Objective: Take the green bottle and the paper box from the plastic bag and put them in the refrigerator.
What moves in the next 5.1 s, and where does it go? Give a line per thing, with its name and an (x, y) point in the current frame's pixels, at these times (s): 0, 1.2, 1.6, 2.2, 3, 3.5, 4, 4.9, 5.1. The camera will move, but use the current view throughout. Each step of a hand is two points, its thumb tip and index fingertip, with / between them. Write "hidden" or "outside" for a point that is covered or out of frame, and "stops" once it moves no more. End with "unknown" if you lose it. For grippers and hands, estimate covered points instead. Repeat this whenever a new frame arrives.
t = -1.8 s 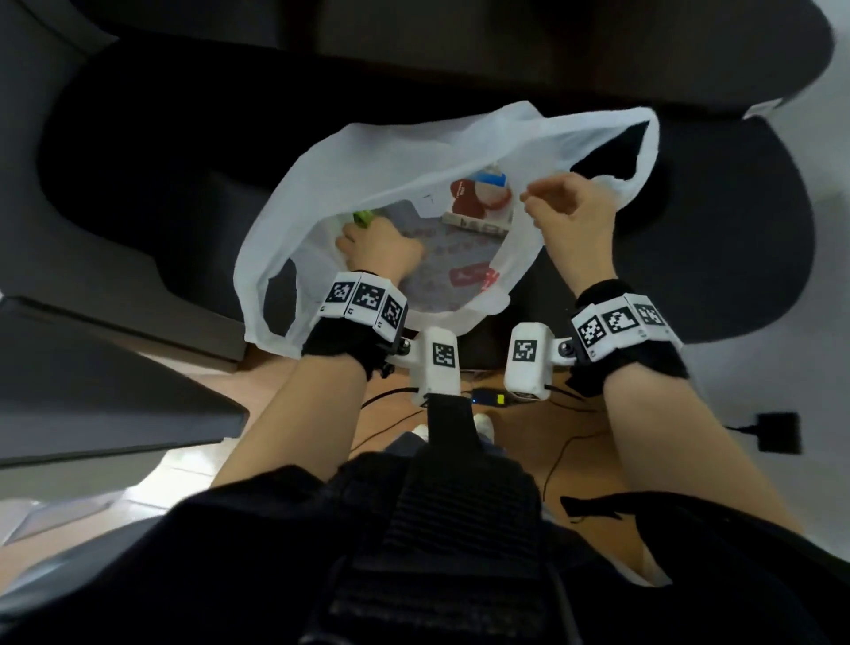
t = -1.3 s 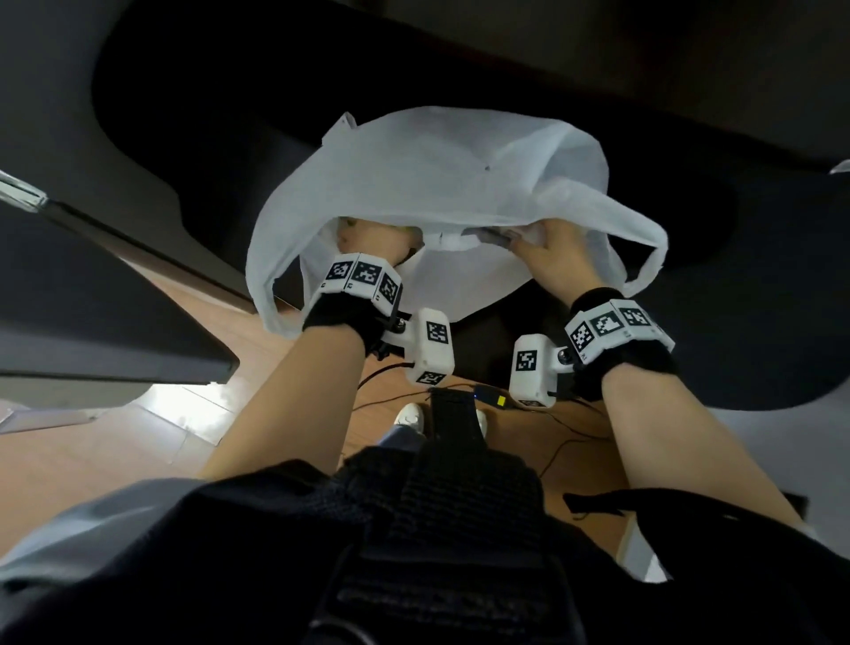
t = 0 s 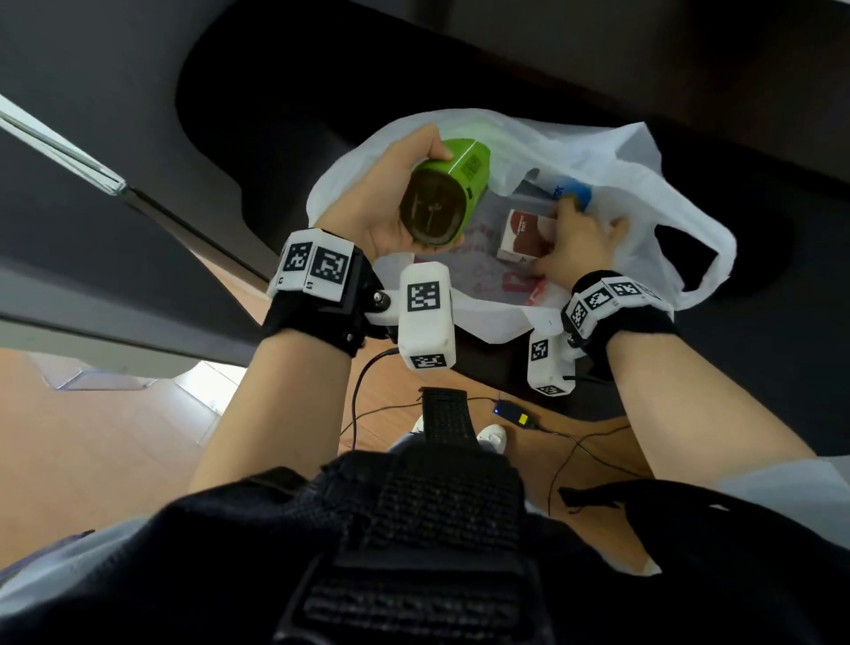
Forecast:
green drink bottle: (446, 189) (445, 320) (343, 474) outside outside outside outside outside outside
white and red paper drink box: (527, 237) (529, 361) (449, 520) outside outside outside outside outside outside
left hand: (449, 159)/(465, 182) (427, 361)/(480, 322) (379, 571)/(398, 421) outside outside outside outside outside outside
right hand: (540, 264)/(557, 218) (514, 312)/(574, 284) (420, 470)/(460, 397) outside outside outside outside outside outside

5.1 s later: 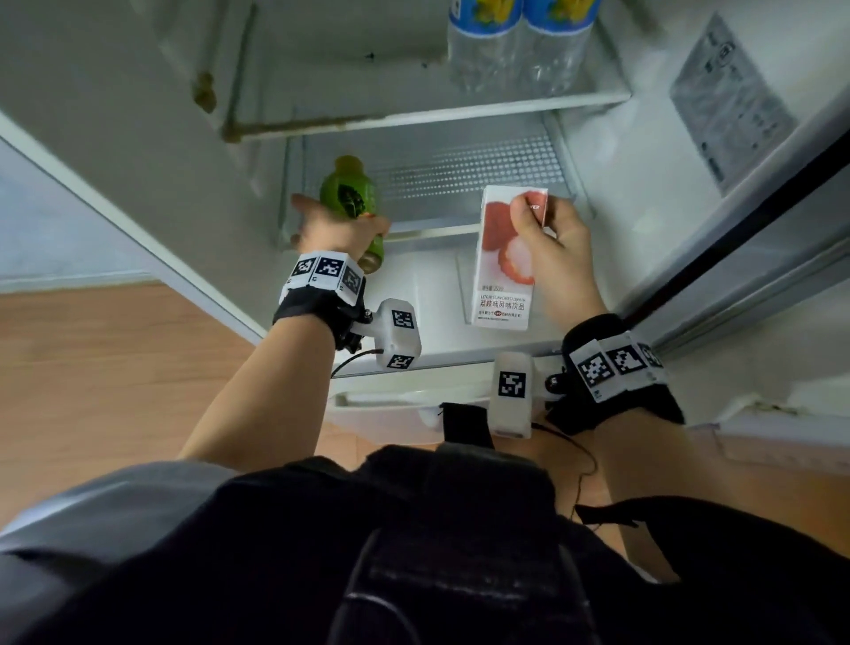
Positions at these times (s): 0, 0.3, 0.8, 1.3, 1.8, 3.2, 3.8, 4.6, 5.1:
green drink bottle: (352, 202) (332, 178) (301, 166) (301, 193) (301, 193) hidden hidden hidden hidden
white and red paper drink box: (509, 257) (497, 265) (510, 275) (504, 292) (659, 457) outside outside outside outside
left hand: (393, 217)/(315, 207) (352, 205)/(317, 184) (321, 199)/(294, 168) (411, 208)/(390, 207) (645, 456)/(644, 405) outside outside outside outside
right hand: (510, 199)/(512, 201) (500, 209)/(503, 210) (514, 217)/(515, 218) (510, 240)/(513, 237) (679, 422)/(708, 393) outside outside outside outside

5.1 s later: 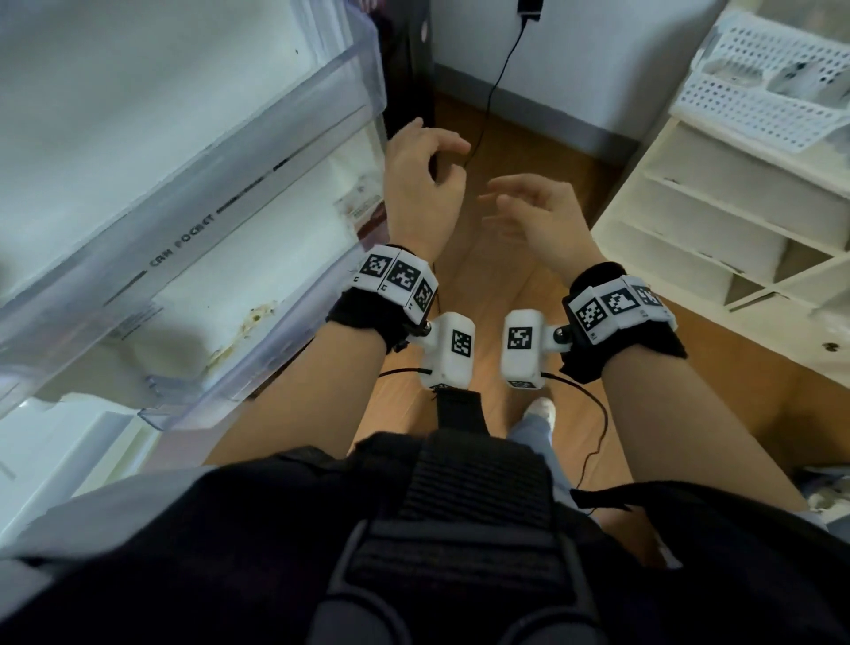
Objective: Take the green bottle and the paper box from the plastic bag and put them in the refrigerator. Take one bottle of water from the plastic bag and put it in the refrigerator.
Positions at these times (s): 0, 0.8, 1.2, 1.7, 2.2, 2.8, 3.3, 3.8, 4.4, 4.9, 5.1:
clear water bottle with blue label: hidden hidden outside outside outside outside outside (293, 16) outside outside outside
white plastic bag: hidden (277, 18) (277, 18) (277, 18) (268, 28) (290, 42) (292, 33) (304, 29) outside outside outside
left hand: (447, 164)/(458, 149) (518, 46)/(533, 34) outside outside outside outside outside outside outside outside outside
right hand: (499, 195)/(486, 183) (587, 29)/(578, 22) outside outside outside outside outside outside outside outside outside

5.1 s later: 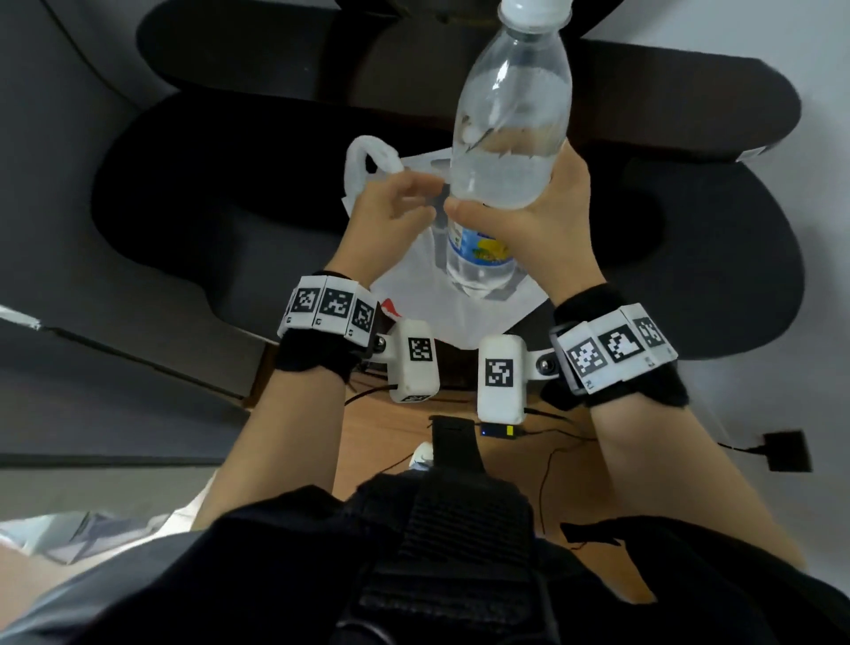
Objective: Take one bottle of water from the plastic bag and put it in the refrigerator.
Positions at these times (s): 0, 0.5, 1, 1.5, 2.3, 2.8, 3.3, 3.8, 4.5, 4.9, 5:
clear water bottle with blue label: (505, 157) (410, 359) outside outside outside outside outside outside outside outside outside
left hand: (427, 209)/(435, 190) (407, 473)/(411, 392) outside outside outside outside outside outside outside outside outside
right hand: (448, 191)/(490, 145) (355, 468)/(391, 361) outside outside outside outside outside outside outside outside outside

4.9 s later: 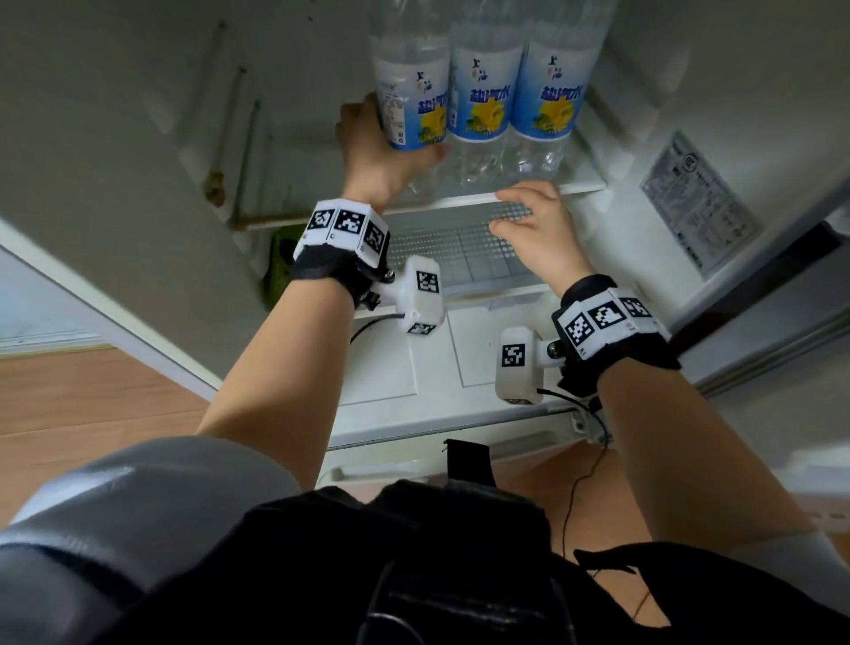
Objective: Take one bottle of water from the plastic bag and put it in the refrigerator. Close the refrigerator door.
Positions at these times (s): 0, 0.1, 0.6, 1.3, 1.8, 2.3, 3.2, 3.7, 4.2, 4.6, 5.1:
clear water bottle with blue label: (412, 90) (411, 89) (411, 85) (434, 120) hidden hidden hidden hidden hidden hidden hidden
grey refrigerator door: (790, 399) (790, 399) (790, 399) (790, 399) (790, 399) (790, 399) (790, 399) (827, 365) outside (780, 556) (546, 493)
left hand: (458, 143)/(405, 117) (456, 148)/(403, 120) (435, 147)/(403, 113) (533, 251)/(530, 198) outside outside outside outside unknown
right hand: (492, 223)/(494, 195) (490, 225)/(492, 195) (490, 231)/(493, 197) (615, 285)/(602, 267) outside outside outside outside outside outside outside

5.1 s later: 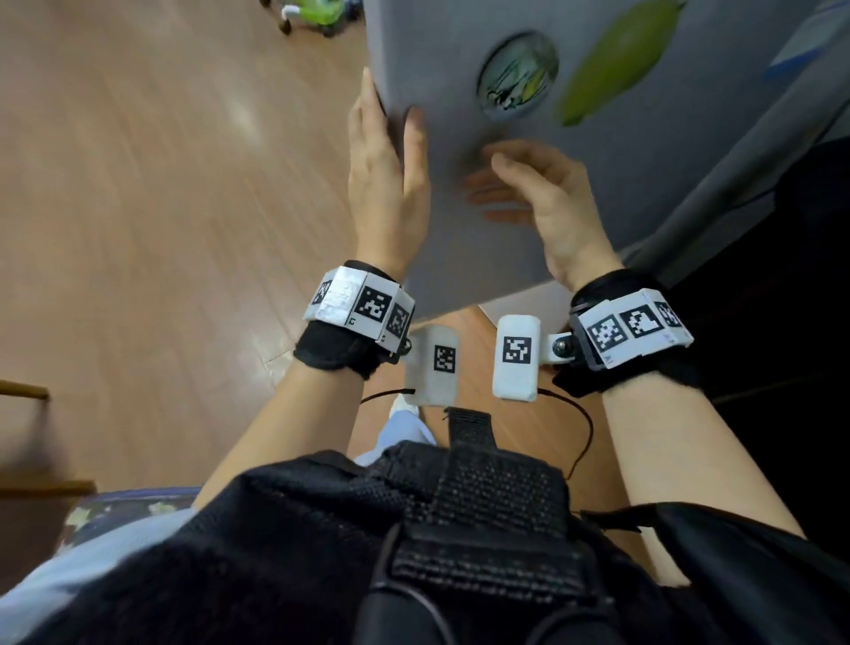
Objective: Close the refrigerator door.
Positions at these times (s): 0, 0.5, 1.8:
grey refrigerator door: (584, 140) (574, 85) (650, 64)
left hand: (411, 112)/(371, 76) outside outside
right hand: (489, 160)/(483, 154) (467, 33)/(461, 22) outside

